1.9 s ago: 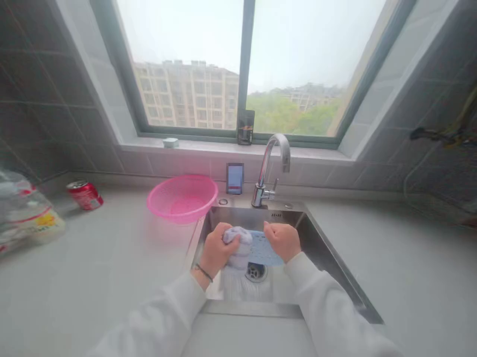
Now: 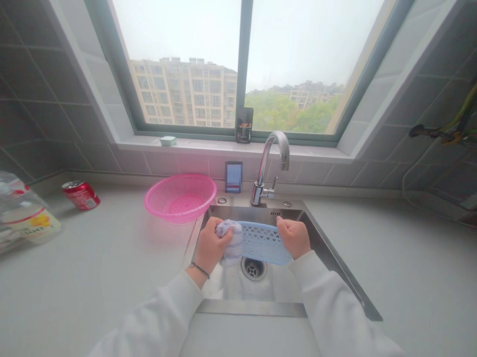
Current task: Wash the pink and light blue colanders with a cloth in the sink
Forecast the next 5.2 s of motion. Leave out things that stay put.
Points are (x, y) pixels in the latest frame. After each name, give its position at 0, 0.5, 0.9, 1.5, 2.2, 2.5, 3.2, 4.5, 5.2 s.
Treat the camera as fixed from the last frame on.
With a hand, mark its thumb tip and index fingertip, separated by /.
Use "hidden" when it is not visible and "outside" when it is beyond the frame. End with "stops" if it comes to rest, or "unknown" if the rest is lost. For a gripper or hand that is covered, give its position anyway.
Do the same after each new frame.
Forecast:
white and lavender striped cloth: (231, 239) (230, 238) (225, 237) (224, 238) (229, 240) (234, 244) (227, 238) (221, 237) (222, 238)
left hand: (229, 228)/(223, 228) (228, 226)/(222, 226) (222, 223)/(217, 224) (222, 223)/(217, 225) (227, 227)/(221, 229) (230, 230)/(226, 230) (224, 225)/(219, 227) (216, 220)/(212, 222) (218, 220)/(214, 222)
right hand: (278, 218)/(287, 235) (279, 217)/(289, 234) (282, 216)/(293, 233) (285, 215)/(296, 232) (281, 217)/(291, 234) (274, 219)/(286, 235) (284, 216)/(295, 233) (298, 214)/(309, 233) (299, 215)/(308, 233)

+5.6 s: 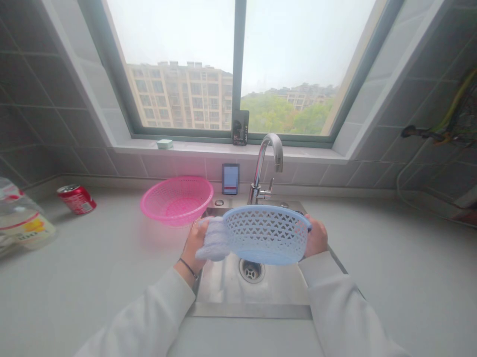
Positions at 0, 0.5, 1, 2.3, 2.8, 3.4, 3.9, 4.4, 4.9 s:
light blue perforated plastic colander: (265, 237) (266, 235) (258, 248) (255, 250) (255, 254) (253, 244) stops
white and lavender striped cloth: (214, 239) (214, 251) (226, 256) (228, 257) (235, 255) (226, 244) stops
left hand: (213, 220)/(214, 224) (223, 226)/(212, 240) (233, 235)/(230, 238) (230, 236)/(232, 234) (234, 237)/(234, 234) (225, 228)/(223, 226) stops

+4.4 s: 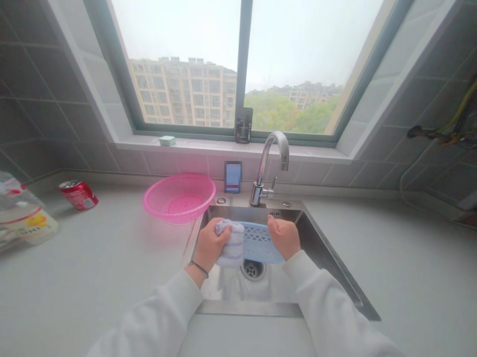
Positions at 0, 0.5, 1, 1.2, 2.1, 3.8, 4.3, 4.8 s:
light blue perforated plastic colander: (255, 242) (256, 244) (259, 245) (258, 242) (263, 240) hidden (273, 226) hidden
white and lavender striped cloth: (232, 242) (232, 244) (232, 244) (231, 242) (226, 240) (221, 254) (225, 260) (218, 252)
left hand: (228, 226)/(227, 224) (229, 227)/(228, 226) (231, 230)/(229, 228) (228, 227)/(226, 226) (224, 224)/(223, 224) (232, 225)/(220, 242) (235, 235)/(238, 235) (229, 227)/(221, 238)
right hand: (269, 216)/(277, 234) (269, 218)/(278, 234) (278, 216)/(288, 233) (278, 216)/(288, 232) (290, 213)/(299, 230) unknown

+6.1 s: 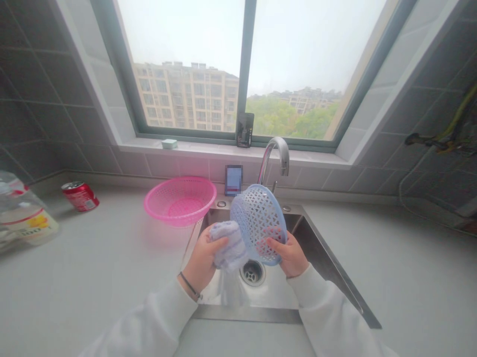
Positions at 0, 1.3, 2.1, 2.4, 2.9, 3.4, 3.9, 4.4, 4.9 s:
light blue perforated plastic colander: (259, 224) (260, 232) (255, 235) (259, 236) (262, 231) stops
white and lavender striped cloth: (229, 244) (233, 240) (224, 235) (226, 234) (234, 240) stops
left hand: (231, 238)/(224, 222) (238, 245)/(234, 225) (228, 235)/(226, 220) (229, 234)/(226, 218) (236, 241)/(235, 226) stops
right hand: (266, 238)/(265, 232) (268, 244)/(265, 234) (264, 245)/(264, 240) (273, 243)/(269, 239) (277, 238)/(275, 234) stops

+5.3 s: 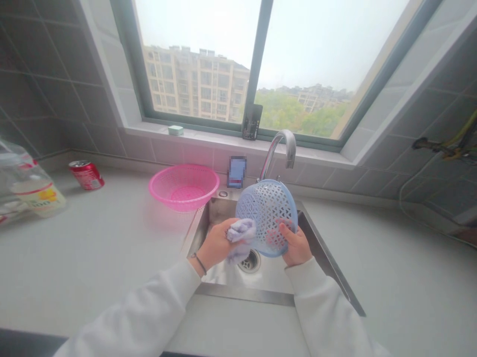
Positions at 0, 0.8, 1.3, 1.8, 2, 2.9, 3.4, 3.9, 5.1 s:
light blue perforated plastic colander: (267, 217) (265, 217) (269, 218) (269, 216) (269, 216) (269, 215) (266, 218) (265, 234) (270, 254)
white and lavender striped cloth: (241, 237) (228, 229) (228, 228) (226, 227) (234, 235) (224, 225) (234, 237) (228, 241) (229, 262)
left hand: (244, 239)/(245, 225) (231, 230)/(232, 217) (231, 229)/(231, 217) (229, 229)/(229, 217) (236, 236)/(238, 223) (228, 225)/(226, 214) (239, 240)/(238, 221) (233, 243)/(235, 214) (231, 269)/(240, 250)
right hand: (278, 223)/(276, 222) (282, 224)/(279, 222) (287, 222)/(284, 219) (290, 220)/(287, 218) (289, 220)/(286, 218) (292, 220)/(290, 218) (285, 228)/(284, 229) (300, 233)/(295, 243) (295, 223)/(304, 240)

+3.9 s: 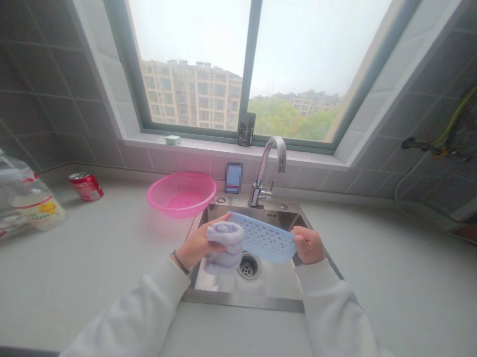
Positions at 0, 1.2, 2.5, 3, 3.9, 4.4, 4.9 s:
light blue perforated plastic colander: (262, 238) (268, 258) (263, 255) (261, 259) (254, 259) (235, 254) (229, 243)
white and lavender striped cloth: (225, 246) (226, 268) (236, 256) (235, 254) (243, 258) (246, 258) (245, 245)
left hand: (229, 248)/(232, 219) (229, 275)/(237, 255) (240, 261)/(246, 241) (236, 255)/(240, 238) (240, 272)/(251, 261) (249, 275)/(256, 252) (251, 251)/(250, 232)
right hand: (295, 235)/(292, 246) (291, 225)/(301, 242) (277, 224)/(282, 241) (258, 229)/(266, 244) (281, 233)/(288, 253) (276, 218)/(269, 218) (256, 232)/(256, 212)

